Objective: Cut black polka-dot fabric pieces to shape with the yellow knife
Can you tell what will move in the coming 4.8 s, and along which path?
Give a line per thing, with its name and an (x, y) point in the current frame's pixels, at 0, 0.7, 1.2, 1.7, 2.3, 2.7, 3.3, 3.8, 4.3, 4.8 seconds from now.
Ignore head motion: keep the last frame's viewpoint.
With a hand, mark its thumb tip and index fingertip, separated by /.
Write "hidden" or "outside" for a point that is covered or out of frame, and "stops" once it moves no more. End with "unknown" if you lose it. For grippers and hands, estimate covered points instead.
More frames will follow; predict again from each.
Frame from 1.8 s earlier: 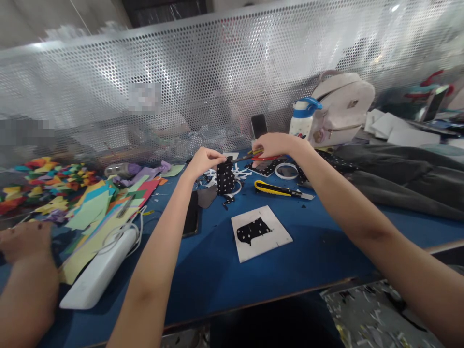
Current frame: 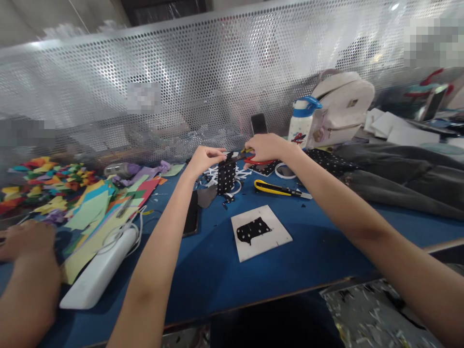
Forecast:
red and yellow scissors: (248, 157) (246, 156) (245, 156) (241, 157) (240, 158) (240, 159) (247, 164) (250, 171) stops
larger black polka-dot fabric scrap: (226, 177) (225, 177) (222, 177) (222, 176) (222, 176) (222, 177) (216, 190) stops
small black polka-dot fabric piece: (229, 156) (229, 156) (227, 154) (225, 152) (225, 151) (225, 151) (224, 146) (231, 148) (268, 174) (265, 217)
right hand: (246, 165)/(251, 155) (244, 165)/(249, 157) (243, 166)/(251, 158) (241, 166)/(249, 157) (238, 166)/(247, 157) (236, 168)/(246, 158) (247, 166)/(248, 161) (233, 151)/(232, 150) (274, 180)/(272, 177) (272, 220)/(271, 219)

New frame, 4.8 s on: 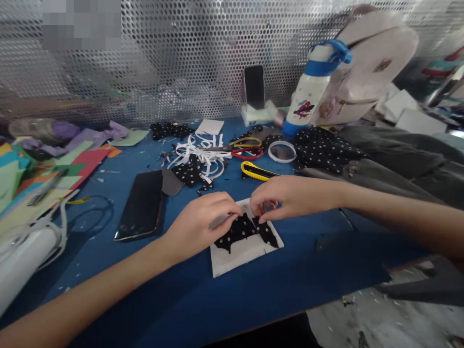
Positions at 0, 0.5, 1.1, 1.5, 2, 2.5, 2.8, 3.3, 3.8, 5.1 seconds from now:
yellow utility knife: (260, 172) (260, 172) (260, 172) (260, 172) (260, 172) (260, 172) (260, 172) (260, 172) (266, 165) (307, 156)
small black polka-dot fabric piece: (252, 218) (246, 216) (245, 213) (244, 217) (245, 215) (246, 214) (246, 212) (249, 211) (247, 211) (252, 209)
left hand: (236, 214)/(244, 219) (234, 225)/(245, 229) (235, 230)/(250, 219) (240, 254)/(253, 223) (238, 256)/(251, 223) (239, 253)/(250, 222) (239, 249)/(248, 219) (235, 232)/(243, 210) (236, 210)/(236, 210) (244, 209)/(248, 212)
right hand: (260, 223)/(259, 221) (255, 216)/(257, 214) (255, 211)/(258, 211) (254, 211)/(256, 210) (255, 207)/(257, 208) (254, 200)/(255, 203) (253, 201)/(253, 204) (254, 182)/(253, 165) (259, 145)/(257, 152) (275, 166)/(273, 166)

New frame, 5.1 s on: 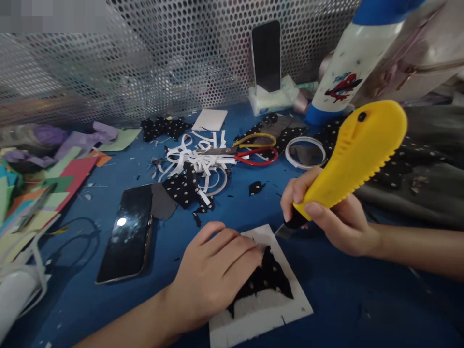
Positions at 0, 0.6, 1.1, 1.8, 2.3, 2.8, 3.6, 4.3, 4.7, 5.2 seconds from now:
yellow utility knife: (348, 166) (306, 172) (323, 168) (332, 180) (357, 190) (352, 190) (361, 254) (345, 206) (308, 186) (326, 185)
left hand: (254, 254)/(260, 257) (251, 254)/(257, 259) (254, 247)/(254, 253) (254, 245)/(257, 250) (253, 257)/(264, 256) (259, 266)/(268, 257) (254, 275)/(268, 262) stops
right hand: (306, 204)/(302, 204) (284, 202)/(278, 201) (301, 209)/(291, 207) (293, 227)/(289, 221) (295, 239)/(293, 231) (291, 248)/(287, 232) (290, 296)/(283, 262) (281, 270)/(279, 245) (261, 261)/(271, 244) (284, 253)/(282, 241)

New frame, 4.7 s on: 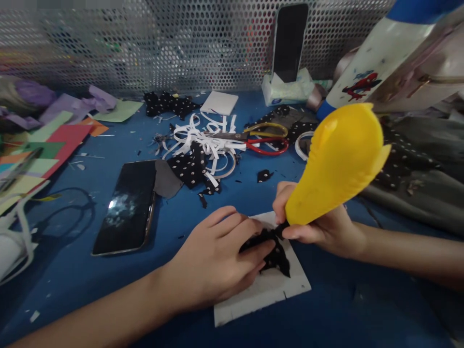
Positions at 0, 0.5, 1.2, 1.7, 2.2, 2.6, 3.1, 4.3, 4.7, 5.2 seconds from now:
yellow utility knife: (334, 169) (356, 167) (386, 163) (352, 178) (336, 162) (327, 171) (302, 168) (321, 163) (326, 162) (322, 185)
left hand: (261, 256)/(274, 245) (261, 256)/(276, 244) (260, 253)/(276, 244) (260, 253)/(274, 246) (258, 252)/(275, 243) (258, 253)/(276, 243) (260, 256)/(278, 247) (268, 270)/(276, 247) stops
right hand: (279, 238)/(285, 225) (308, 228)/(297, 222) (319, 238)/(301, 225) (288, 243)/(292, 233) (300, 211)/(294, 218) (285, 228)/(290, 228) (275, 220)/(282, 225) (285, 216)/(284, 219) (288, 208)/(288, 216) (275, 239)/(281, 231)

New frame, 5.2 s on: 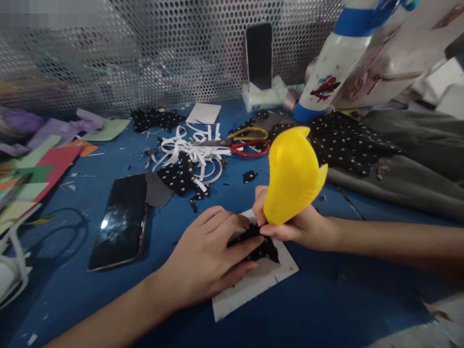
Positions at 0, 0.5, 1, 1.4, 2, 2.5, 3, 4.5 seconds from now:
yellow utility knife: (291, 179) (293, 161) (295, 165) (271, 175) (296, 170) (266, 184) (296, 165) (290, 177)
left hand: (256, 260)/(264, 240) (256, 261)/(265, 241) (256, 260)/(265, 240) (254, 261)/(264, 241) (254, 261)/(264, 241) (256, 265)/(268, 246) (260, 272)/(269, 245) (259, 272)/(270, 245)
right hand: (255, 231)/(262, 224) (263, 210)/(267, 215) (271, 216)/(272, 220) (254, 229)/(265, 227) (266, 226)/(274, 227) (254, 234)/(263, 231) (274, 213)/(276, 224) (265, 230)/(275, 234)

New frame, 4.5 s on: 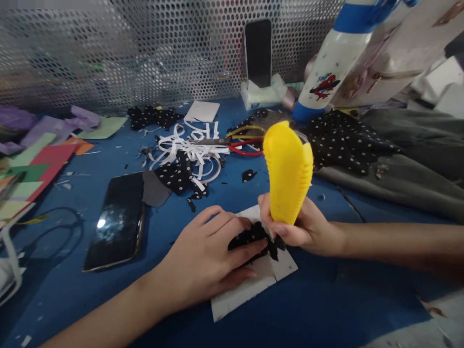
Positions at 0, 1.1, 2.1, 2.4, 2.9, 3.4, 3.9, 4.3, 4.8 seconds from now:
yellow utility knife: (289, 176) (284, 181) (316, 165) (312, 163) (325, 158) (296, 172) (299, 168) (289, 168) (292, 168)
right hand: (263, 230)/(273, 233) (263, 236)/(273, 235) (274, 217)/(277, 223) (277, 214)/(278, 222) (283, 214)/(282, 220) (268, 217)/(271, 224) (269, 208)/(266, 214) (260, 214)/(264, 216) (262, 213)/(264, 217)

